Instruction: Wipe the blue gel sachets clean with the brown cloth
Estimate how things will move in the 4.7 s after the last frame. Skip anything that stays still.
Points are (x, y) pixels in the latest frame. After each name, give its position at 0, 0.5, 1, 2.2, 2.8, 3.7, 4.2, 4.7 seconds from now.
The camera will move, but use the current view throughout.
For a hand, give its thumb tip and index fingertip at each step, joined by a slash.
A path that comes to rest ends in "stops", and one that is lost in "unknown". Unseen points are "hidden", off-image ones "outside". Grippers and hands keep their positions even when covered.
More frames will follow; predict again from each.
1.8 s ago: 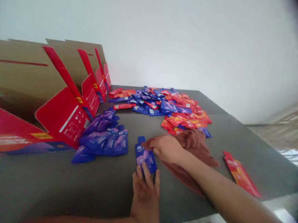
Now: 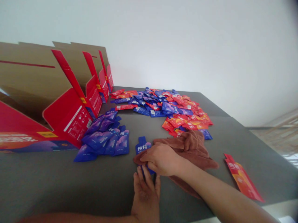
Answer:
left hand: (152, 187)/(158, 175) (154, 186)/(158, 172) (157, 187)/(157, 173) (156, 186)/(159, 172) (157, 186)/(159, 172) (158, 186)/(159, 173) (155, 186)/(158, 172) (159, 186)/(159, 173)
right hand: (149, 163)/(145, 165) (154, 151)/(152, 153) (147, 155)/(144, 156) (152, 153)/(152, 154) (152, 149)/(150, 151) (154, 151)/(153, 155) (148, 157)/(144, 158) (154, 160)/(155, 161)

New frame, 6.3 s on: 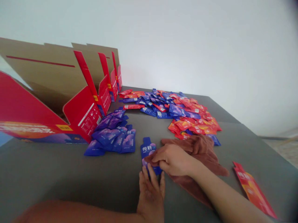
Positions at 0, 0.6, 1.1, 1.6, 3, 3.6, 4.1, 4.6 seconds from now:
brown cloth: (198, 155) (200, 155) (197, 155) (196, 155) hidden (199, 155) (194, 164) (186, 141)
blue gel sachet: (150, 158) (151, 159) (151, 160) (150, 159) (150, 158) (141, 141) (135, 135) (132, 135)
left hand: (162, 187)/(163, 174) (162, 187)/(163, 173) (162, 187)/(163, 173) (160, 188)/(163, 174) (160, 188)/(163, 174) (142, 160)/(149, 150) (132, 156)/(140, 144) (140, 157)/(138, 145)
right hand: (160, 161)/(155, 165) (161, 153)/(158, 156) (155, 154)/(150, 155) (155, 163)/(149, 165) unknown

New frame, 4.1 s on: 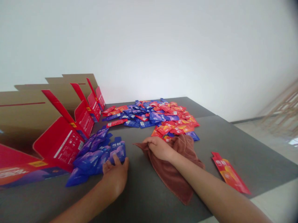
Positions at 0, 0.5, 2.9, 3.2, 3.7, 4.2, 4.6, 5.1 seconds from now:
brown cloth: (175, 166) (169, 144) (179, 150) (176, 153) (177, 153) (177, 153) (173, 153) (176, 154)
blue gel sachet: (157, 116) (152, 118) (140, 173) (139, 175) (141, 175) stops
left hand: (117, 174)/(126, 159) (127, 173)/(125, 161) (136, 204)/(143, 172) outside/(146, 182) (140, 202)/(149, 184) (140, 201)/(150, 185) (139, 206)/(150, 187) (141, 200)/(150, 184)
right hand: (151, 145)/(142, 147) (156, 122)/(158, 119) (145, 158)/(141, 157) (142, 175)/(137, 174) (145, 168)/(140, 168) (145, 163)/(142, 163) (146, 180)/(142, 185) (145, 166)/(141, 166)

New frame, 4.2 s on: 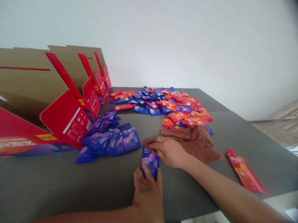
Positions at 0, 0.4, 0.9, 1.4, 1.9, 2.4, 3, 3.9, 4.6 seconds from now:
right hand: (156, 150)/(151, 149) (158, 166)/(152, 170) (157, 152)/(151, 152) (157, 156)/(151, 158) (158, 164)/(155, 168) (159, 149)/(154, 151) (158, 150)/(150, 150) (157, 151)/(152, 152) (156, 151)/(149, 151)

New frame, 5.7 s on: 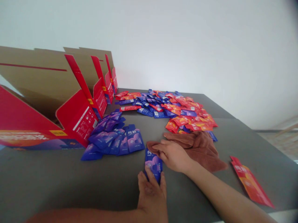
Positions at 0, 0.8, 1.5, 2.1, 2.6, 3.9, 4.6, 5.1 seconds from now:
right hand: (160, 152)/(153, 150) (159, 156)/(151, 154) (158, 155)/(150, 153) (158, 157)/(151, 158) (159, 154)/(151, 152) (161, 164)/(154, 168) (164, 168)/(156, 173) (163, 156)/(158, 159)

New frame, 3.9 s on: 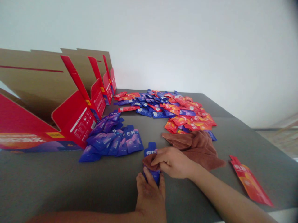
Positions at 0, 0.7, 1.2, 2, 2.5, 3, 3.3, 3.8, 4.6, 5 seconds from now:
right hand: (160, 165)/(153, 169) (163, 168)/(155, 174) (162, 156)/(157, 160) (162, 158)/(153, 159) (159, 159)/(152, 160) (156, 171)/(151, 175) (157, 158)/(151, 158) (158, 170)/(152, 173) (158, 170)/(153, 174) (159, 155)/(154, 156)

